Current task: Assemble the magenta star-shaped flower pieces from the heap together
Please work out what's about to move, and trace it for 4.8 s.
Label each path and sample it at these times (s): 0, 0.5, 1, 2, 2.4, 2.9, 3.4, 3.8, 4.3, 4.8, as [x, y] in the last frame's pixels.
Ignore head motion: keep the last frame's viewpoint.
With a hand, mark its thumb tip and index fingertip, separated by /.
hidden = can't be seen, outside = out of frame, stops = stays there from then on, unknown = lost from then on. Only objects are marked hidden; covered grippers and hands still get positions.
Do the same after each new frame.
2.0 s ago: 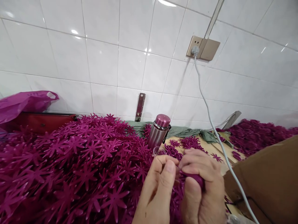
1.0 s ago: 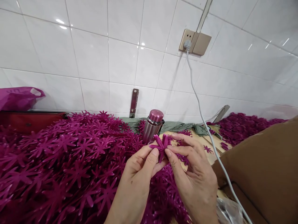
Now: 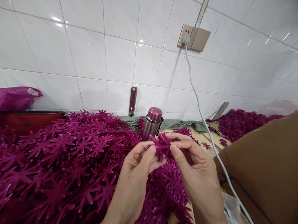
magenta star-shaped flower piece stack: [161, 147] [139, 132] [133, 131] [129, 130] [130, 129] [128, 128] [128, 125] [156, 138] [159, 139] [160, 140]
magenta star-shaped flower piece: hidden [171, 139] [169, 141] [158, 142] [158, 143] [152, 150] hidden hidden hidden hidden
left hand: [155, 144]/[157, 145] [134, 133]/[133, 135] [128, 133]/[127, 134] [124, 130]/[124, 132] [124, 130]/[122, 131] [122, 129]/[121, 130] [124, 127]/[124, 127] [153, 141]/[157, 139] [162, 149]/[162, 141] [159, 147]/[162, 140]
right hand: [171, 146]/[169, 148] [188, 130]/[174, 131] [168, 137]/[166, 137] [158, 144]/[160, 143] [155, 144]/[157, 143] [149, 149]/[151, 149] [141, 172]/[136, 164] [158, 147]/[160, 143] [162, 145]/[161, 144] [164, 142]/[161, 147]

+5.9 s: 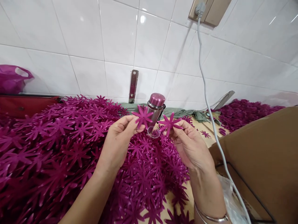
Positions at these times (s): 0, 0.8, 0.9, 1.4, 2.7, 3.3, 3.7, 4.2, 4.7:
magenta star-shaped flower piece stack: [143, 116] [142, 113] [142, 112] [142, 111] [133, 105] [140, 108] [141, 109] [156, 125] [158, 128]
magenta star-shaped flower piece: [169, 124] [157, 127] [157, 127] [155, 129] [148, 123] [163, 128] [161, 132] hidden hidden
left hand: [142, 117]/[142, 121] [153, 124]/[149, 115] [153, 125]/[148, 114] [155, 127]/[149, 114] [146, 121]/[140, 108] [146, 120]/[146, 112] [146, 120]/[147, 113] [157, 130]/[149, 117] [162, 134]/[160, 129]
right hand: [172, 124]/[173, 128] [157, 127]/[160, 123] [157, 127]/[162, 124] [156, 129]/[158, 131] [161, 138]/[161, 128] [164, 127]/[163, 127] [163, 130]/[162, 134] [163, 132]/[165, 130] [166, 129]/[163, 132]

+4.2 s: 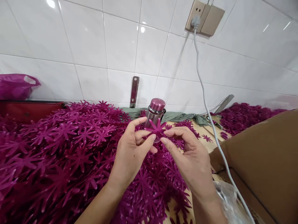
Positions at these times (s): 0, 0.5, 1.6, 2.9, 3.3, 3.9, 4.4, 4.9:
magenta star-shaped flower piece stack: [157, 129] [158, 132] [145, 122] [154, 129] [149, 126] [150, 131] [133, 120] [142, 126]
magenta star-shaped flower piece: hidden hidden hidden [171, 128] [159, 130] [165, 130] [169, 130] hidden
left hand: [158, 134]/[149, 121] [162, 138]/[161, 134] [145, 124]/[142, 123] [152, 129]/[150, 130] [148, 126]/[146, 127] [151, 127]/[145, 125] [132, 119]/[126, 117] [138, 124]/[140, 120]
right hand: [164, 137]/[165, 135] [166, 133]/[164, 137] [148, 161]/[146, 161] [176, 127]/[177, 133] [164, 130]/[166, 131] [159, 142]/[151, 141] [174, 128]/[172, 126] [162, 129]/[161, 127]

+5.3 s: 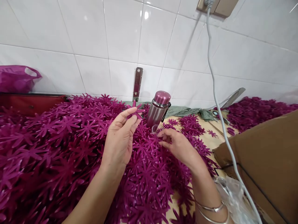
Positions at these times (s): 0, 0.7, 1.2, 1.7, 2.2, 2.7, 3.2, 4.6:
magenta star-shaped flower piece stack: [135, 111] [142, 111] [145, 108] [145, 108] [149, 113] [147, 119] [162, 127] [149, 113]
left hand: [138, 114]/[135, 108] [156, 124]/[146, 110] [158, 130]/[152, 108] [160, 126]/[150, 109] [160, 131]/[158, 114] [149, 127]/[154, 118] [166, 132]/[164, 125] [156, 121]/[149, 109]
right hand: [161, 141]/[157, 136] [160, 131]/[158, 125] [161, 131]/[159, 124] [160, 129]/[160, 135] [161, 128]/[164, 142] [165, 147]/[163, 144] [167, 131]/[165, 130] [175, 120]/[173, 120]

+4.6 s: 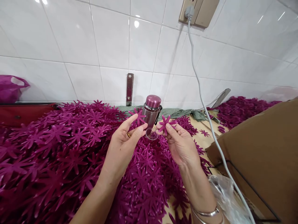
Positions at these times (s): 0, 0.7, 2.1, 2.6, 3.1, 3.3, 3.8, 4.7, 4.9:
magenta star-shaped flower piece stack: [139, 118] [133, 113] [135, 119] [150, 130] [150, 130] [141, 124] [136, 118] [151, 129] [152, 130]
magenta star-shaped flower piece: [166, 124] [163, 133] [154, 137] hidden hidden hidden hidden hidden hidden
magenta star-shaped flower piece: hidden hidden hidden hidden [164, 123] [174, 122] [150, 133] hidden hidden
left hand: [145, 126]/[139, 114] [141, 127]/[134, 112] [138, 129]/[138, 116] [147, 132]/[145, 117] [150, 133]/[150, 130] [139, 126]/[135, 116] [133, 122]/[136, 115] [154, 135]/[153, 127] [155, 136]/[153, 130]
right hand: [164, 123]/[163, 123] [155, 130]/[159, 135] [155, 140]/[154, 145] [155, 135]/[159, 132] [166, 126]/[165, 129] [174, 121]/[174, 124] [148, 133]/[146, 139] [156, 133]/[153, 134] [156, 134]/[153, 136]

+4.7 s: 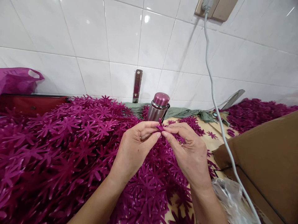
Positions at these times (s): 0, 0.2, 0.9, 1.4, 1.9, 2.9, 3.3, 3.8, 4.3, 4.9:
magenta star-shaped flower piece stack: [161, 126] [161, 127] [149, 123] [142, 117] [146, 116] [146, 117] [140, 113] [148, 117] [141, 112] [141, 115]
magenta star-shaped flower piece: hidden hidden [175, 122] [164, 126] [161, 128] [161, 131] [170, 126] [161, 129] stops
left hand: [163, 133]/[162, 125] [164, 134]/[162, 127] [148, 122]/[141, 113] [147, 120]/[142, 111] [155, 123]/[147, 110] [154, 127]/[146, 110] [148, 124]/[140, 107] [158, 127]/[150, 109] [148, 121]/[140, 105] [149, 124]/[144, 107]
right hand: [165, 131]/[162, 131] [165, 131]/[162, 133] [177, 121]/[176, 126] [172, 118]/[162, 120] [158, 128]/[156, 128] [153, 132]/[160, 135] [169, 122]/[169, 125] [158, 129]/[158, 128] [158, 129]/[162, 134] [158, 129]/[159, 131]

